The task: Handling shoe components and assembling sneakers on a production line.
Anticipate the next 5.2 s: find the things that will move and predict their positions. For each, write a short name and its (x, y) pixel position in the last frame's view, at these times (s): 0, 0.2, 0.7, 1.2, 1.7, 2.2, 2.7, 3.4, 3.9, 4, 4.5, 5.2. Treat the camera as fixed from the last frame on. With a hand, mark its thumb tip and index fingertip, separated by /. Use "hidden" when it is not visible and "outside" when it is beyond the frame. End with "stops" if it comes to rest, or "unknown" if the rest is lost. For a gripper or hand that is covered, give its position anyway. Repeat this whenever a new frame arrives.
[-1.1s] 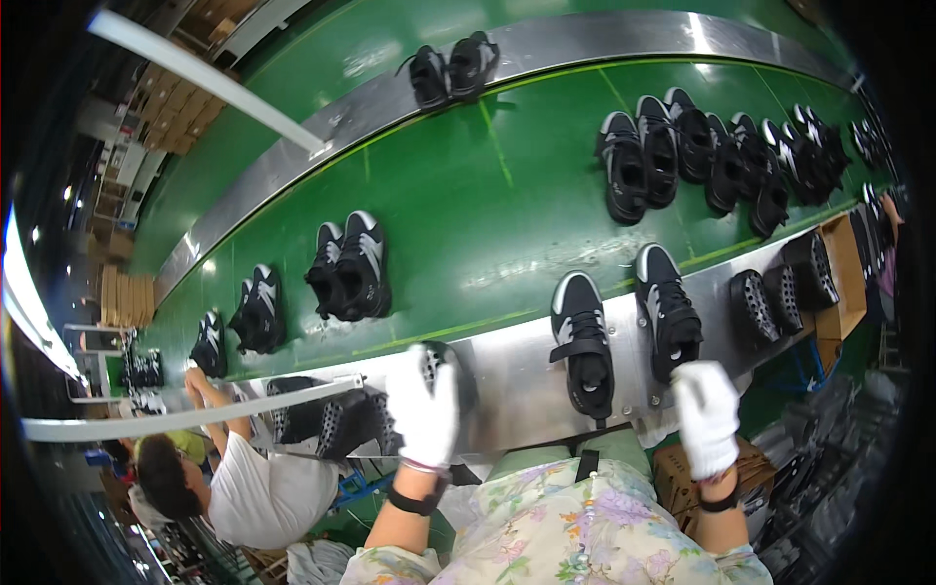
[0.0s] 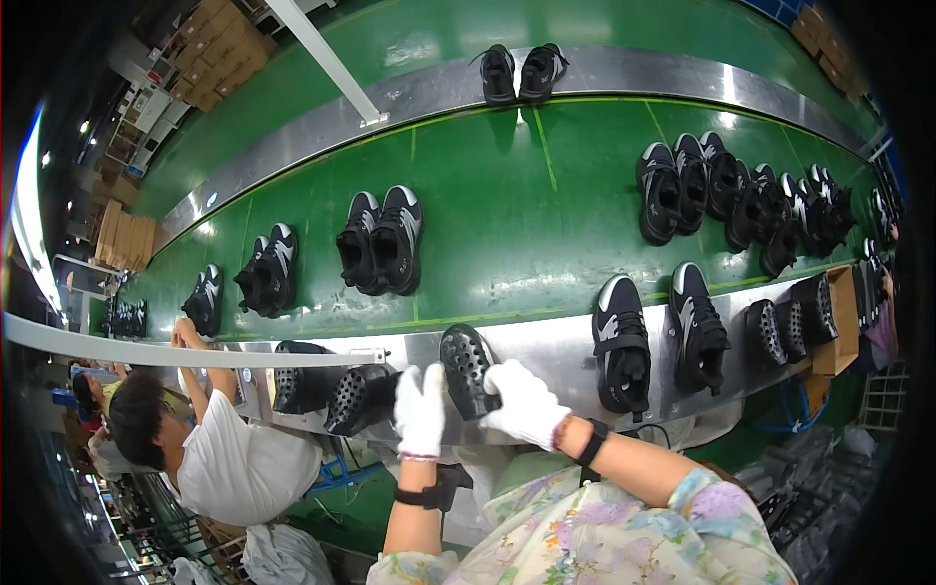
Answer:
black and grey sneaker: (622, 345) (622, 345) (622, 345) (621, 331) (598, 330) (593, 330) (592, 342) (556, 318) (476, 233) stops
black and grey sneaker: (698, 328) (698, 328) (698, 328) (698, 328) (698, 328) (698, 328) (698, 328) (651, 322) (525, 216) stops
black perforated shoe insert: (468, 370) (471, 384) (689, 355) (651, 381) hidden hidden hidden hidden hidden hidden hidden hidden
black and grey sneaker: (658, 192) (658, 192) (658, 192) (658, 192) (658, 192) (658, 192) (658, 192) (658, 192) (658, 192) (658, 192) (626, 280) (627, 307)
black and grey sneaker: (689, 183) (689, 183) (689, 183) (689, 183) (689, 183) (689, 183) (689, 183) (689, 183) (689, 183) (674, 175) (694, 289) (716, 311)
left hand: (438, 369)/(421, 370) (437, 367)/(442, 357) (625, 389)/(619, 368) (613, 373)/(616, 345) (602, 372)/(605, 358) (606, 379)/(606, 352) (573, 368)/(574, 369) (551, 334)/(534, 324) (497, 220)/(480, 198) (606, 226)/(599, 207) (619, 363)/(615, 340) (644, 414)/(648, 398)
right hand: (487, 420)/(493, 390) (500, 444)/(508, 404) (683, 391)/(701, 356) (641, 398)/(659, 380) (611, 370)/(625, 350) (618, 349)/(615, 335) (614, 351)/(608, 338) (656, 381)/(656, 365) (640, 231)/(653, 216) (655, 231)/(668, 223) (652, 376)/(660, 361) (755, 376)/(756, 370)

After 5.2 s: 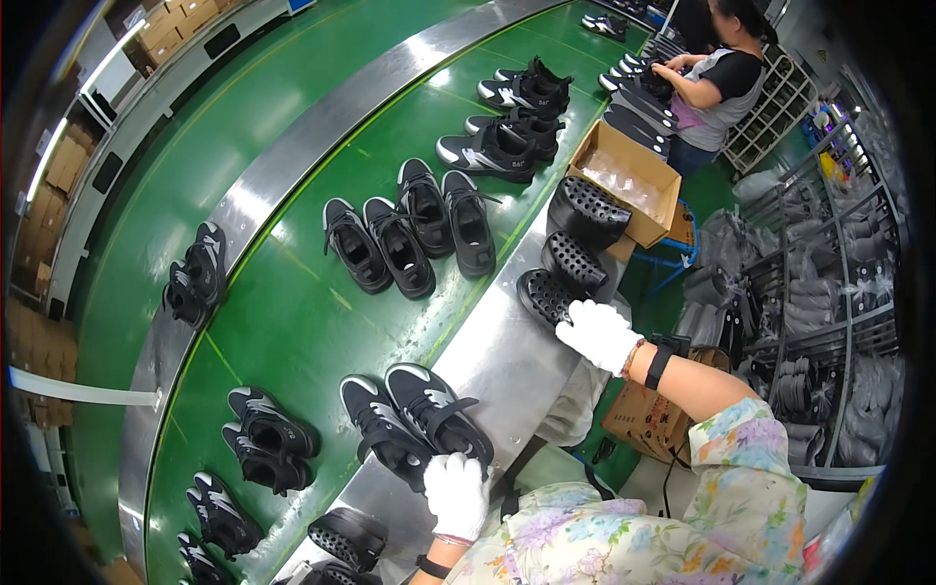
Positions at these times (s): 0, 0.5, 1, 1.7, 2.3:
black and grey sneaker: (437, 414) (437, 414) (421, 413) (427, 404) (412, 400)
black perforated shoe insert: (548, 300) (457, 442) (522, 420) hidden hidden
left hand: (488, 475)/(475, 467) (475, 462)/(430, 403) (473, 449)/(452, 423) (454, 431)/(438, 426) (447, 442)/(440, 422)
right hand: (573, 338)/(570, 330) (499, 478)/(500, 459) (537, 444)/(547, 420) (470, 445)/(476, 427) (459, 427)/(458, 404)

